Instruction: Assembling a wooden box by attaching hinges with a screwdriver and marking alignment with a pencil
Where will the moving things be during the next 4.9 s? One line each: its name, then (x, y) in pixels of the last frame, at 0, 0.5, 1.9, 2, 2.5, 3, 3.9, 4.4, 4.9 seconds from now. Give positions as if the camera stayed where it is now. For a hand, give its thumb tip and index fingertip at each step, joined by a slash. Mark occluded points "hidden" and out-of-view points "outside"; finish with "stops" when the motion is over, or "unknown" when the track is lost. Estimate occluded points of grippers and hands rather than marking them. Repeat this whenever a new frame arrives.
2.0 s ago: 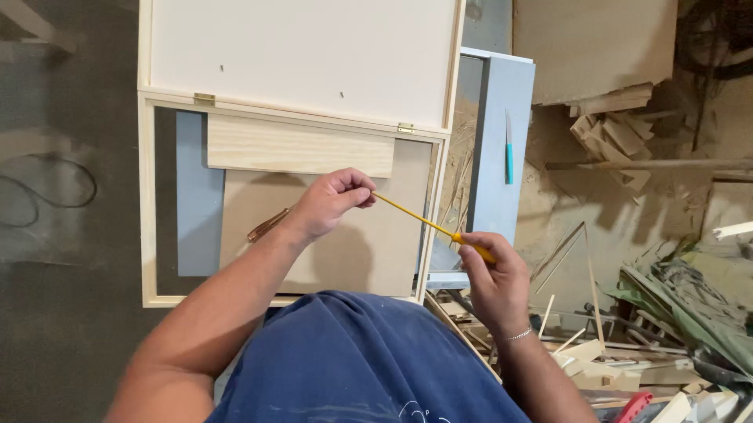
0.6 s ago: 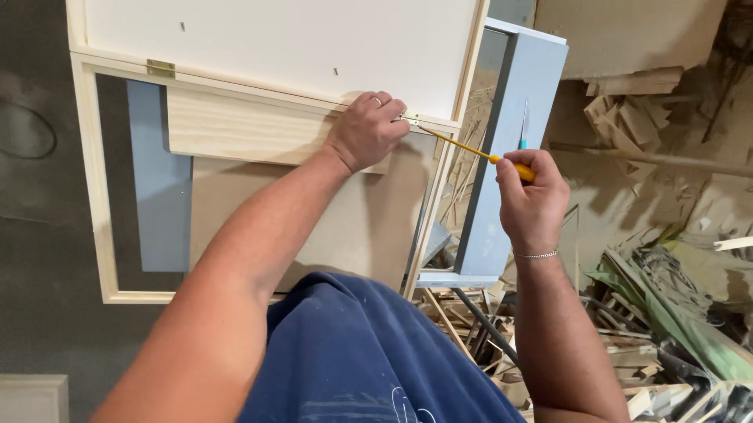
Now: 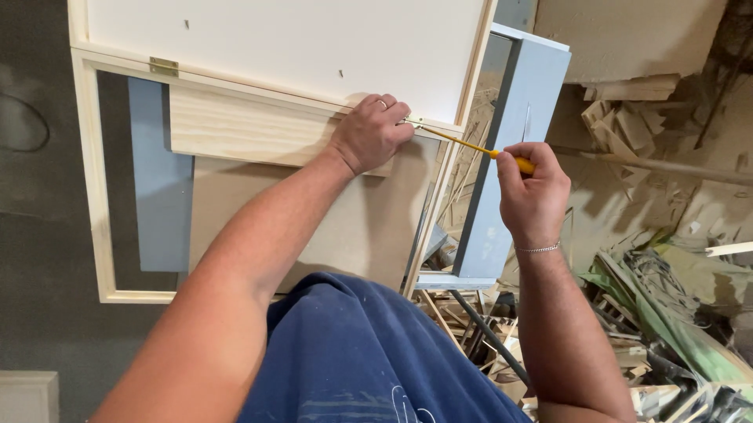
yellow screwdriver: (485, 150) (471, 138) (455, 127) (452, 130) (463, 127) (462, 131) (464, 126) (463, 136) (473, 133)
right hand: (508, 153)/(508, 150) (487, 149)/(500, 138) (455, 121)/(481, 125) (459, 112)/(490, 127) (460, 139)/(490, 123) (470, 133)/(483, 118) (474, 132)/(495, 117) (470, 144)/(483, 133) (488, 141)/(505, 127)

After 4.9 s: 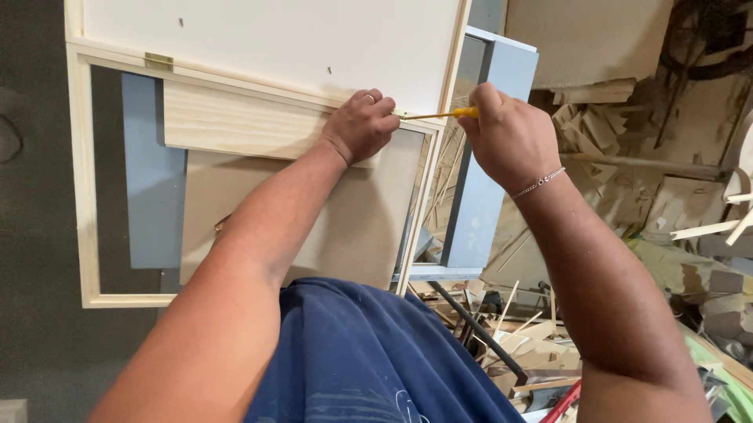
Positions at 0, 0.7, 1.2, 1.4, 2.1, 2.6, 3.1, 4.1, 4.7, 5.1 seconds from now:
yellow screwdriver: (451, 114) (448, 110) (416, 94) (424, 91) (435, 89) (434, 88) (432, 106) (413, 102) (419, 104) (446, 101)
short pine board: (272, 126) (272, 126) (272, 126) (272, 126) (272, 126) (272, 126) (272, 126) (272, 126) (274, 124) (294, 125)
left hand: (389, 124)/(386, 126) (387, 123)/(385, 126) (381, 117)/(394, 115) (384, 120)/(400, 114) (384, 120)/(398, 118) (383, 121)/(398, 117) (383, 122)/(401, 118) (393, 111)/(400, 113) (247, 150)/(186, 106) (272, 157)/(220, 110)
right hand: (465, 121)/(480, 106) (463, 115)/(468, 105) (421, 77)/(431, 78) (433, 80)/(439, 80) (440, 90)/(455, 67) (443, 84)/(457, 68) (486, 107)/(447, 100) (451, 94)/(438, 91) (463, 96)/(458, 96) (477, 107)/(478, 104)

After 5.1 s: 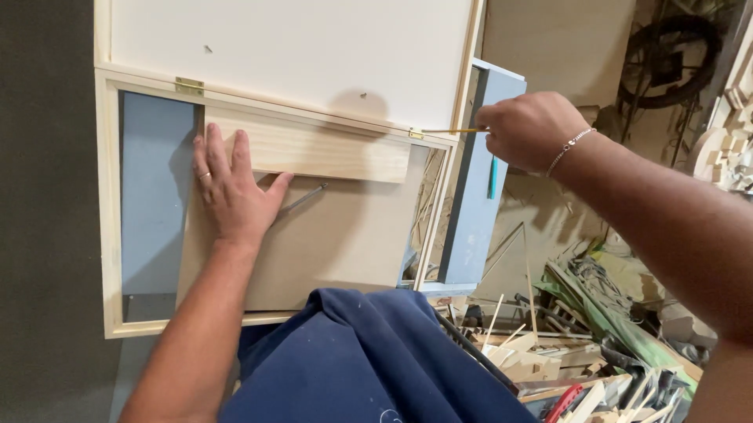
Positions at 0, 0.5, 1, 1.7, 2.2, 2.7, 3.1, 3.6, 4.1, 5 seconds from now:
yellow screwdriver: (464, 130) (471, 113) (467, 142) (464, 153) (452, 151) (452, 149) (433, 145) (433, 145) (443, 140) (452, 147)
short pine board: (306, 148) (315, 150) (334, 155) stops
left hand: (287, 180)/(241, 134) (292, 177)/(254, 136) (364, 175)/(357, 148) (405, 160)/(407, 147) (399, 159)/(405, 151) (403, 158)/(406, 152) (400, 156)/(401, 154) stops
right hand: (493, 137)/(493, 134) (455, 134)/(450, 139) (477, 166)/(480, 146) (484, 160)/(480, 155) (486, 161)/(474, 161) (465, 154)/(463, 152) (484, 160)/(461, 151) (468, 163)/(458, 158) (458, 154)/(460, 147) (461, 159)/(469, 143)

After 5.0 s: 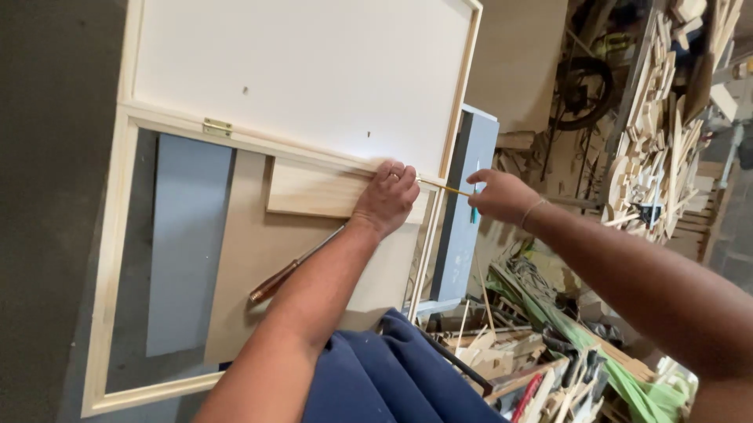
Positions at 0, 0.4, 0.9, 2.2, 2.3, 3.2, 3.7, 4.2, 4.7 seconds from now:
yellow screwdriver: (455, 190) (438, 185) (445, 187) (439, 189) (440, 184) (436, 188) (437, 222) (378, 254) (378, 269)
hinged wooden box: (302, 153) (302, 153) (302, 153) (302, 153) (302, 153) (302, 153) (302, 153) (302, 153) (322, 154)
left hand: (410, 192)/(411, 190) (407, 198)/(408, 192) (407, 198)/(409, 194) (406, 218)/(411, 184) (406, 217)/(411, 182) (407, 218)/(412, 181) (395, 222)/(406, 187) (312, 368)/(309, 337) (288, 376)/(293, 374)
right hand: (465, 202)/(468, 186) (475, 216)/(455, 191) (482, 202)/(457, 193) (464, 200)/(451, 194) (460, 197)/(447, 192) (456, 194)/(448, 193) (441, 252)/(439, 237) (388, 291)/(387, 267) (438, 308)/(438, 294)

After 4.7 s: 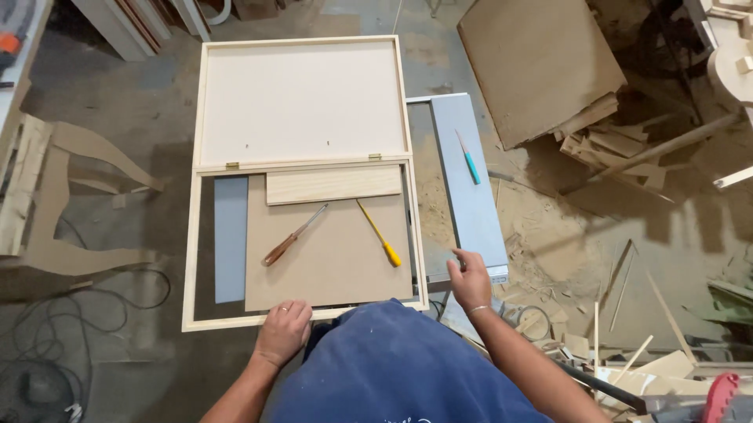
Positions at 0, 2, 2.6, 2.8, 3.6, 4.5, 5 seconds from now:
hinged wooden box: (302, 165) hidden (295, 99) stops
right hand: (450, 263)/(452, 253) (433, 307)/(431, 311) (424, 239)/(424, 242) (417, 229)/(433, 207) (412, 247)/(421, 256) (423, 253)/(432, 262) (422, 251)/(432, 263)

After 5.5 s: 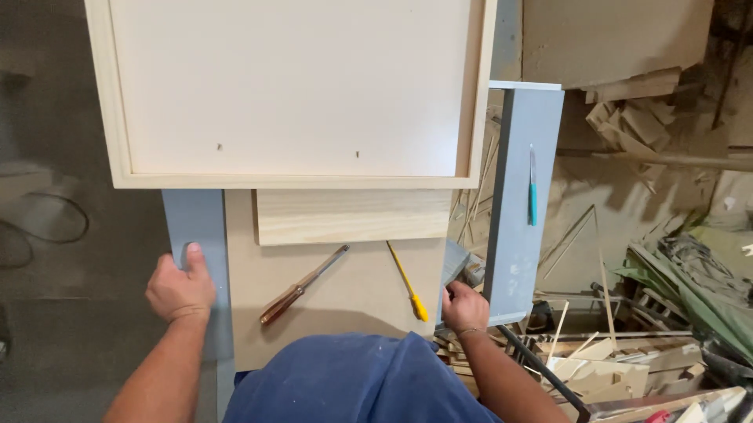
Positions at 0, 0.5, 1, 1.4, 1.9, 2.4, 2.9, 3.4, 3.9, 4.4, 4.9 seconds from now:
left hand: (194, 247)/(180, 271) (190, 247)/(178, 270) (197, 248)/(185, 271) (197, 247)/(185, 270) (195, 246)/(181, 271) (192, 246)/(179, 269) (192, 245)/(178, 268) (181, 244)/(170, 267) (171, 238)/(160, 264) (181, 235)/(171, 256) (182, 227)/(153, 218)
right hand: (441, 289)/(450, 294) (440, 289)/(448, 294) (445, 292)/(453, 306) (445, 290)/(453, 303) (441, 290)/(449, 294) (441, 289)/(449, 295) (441, 289)/(449, 294) (441, 288)/(448, 294) (442, 290)/(450, 299) (439, 288)/(446, 290) (461, 263)/(460, 269)

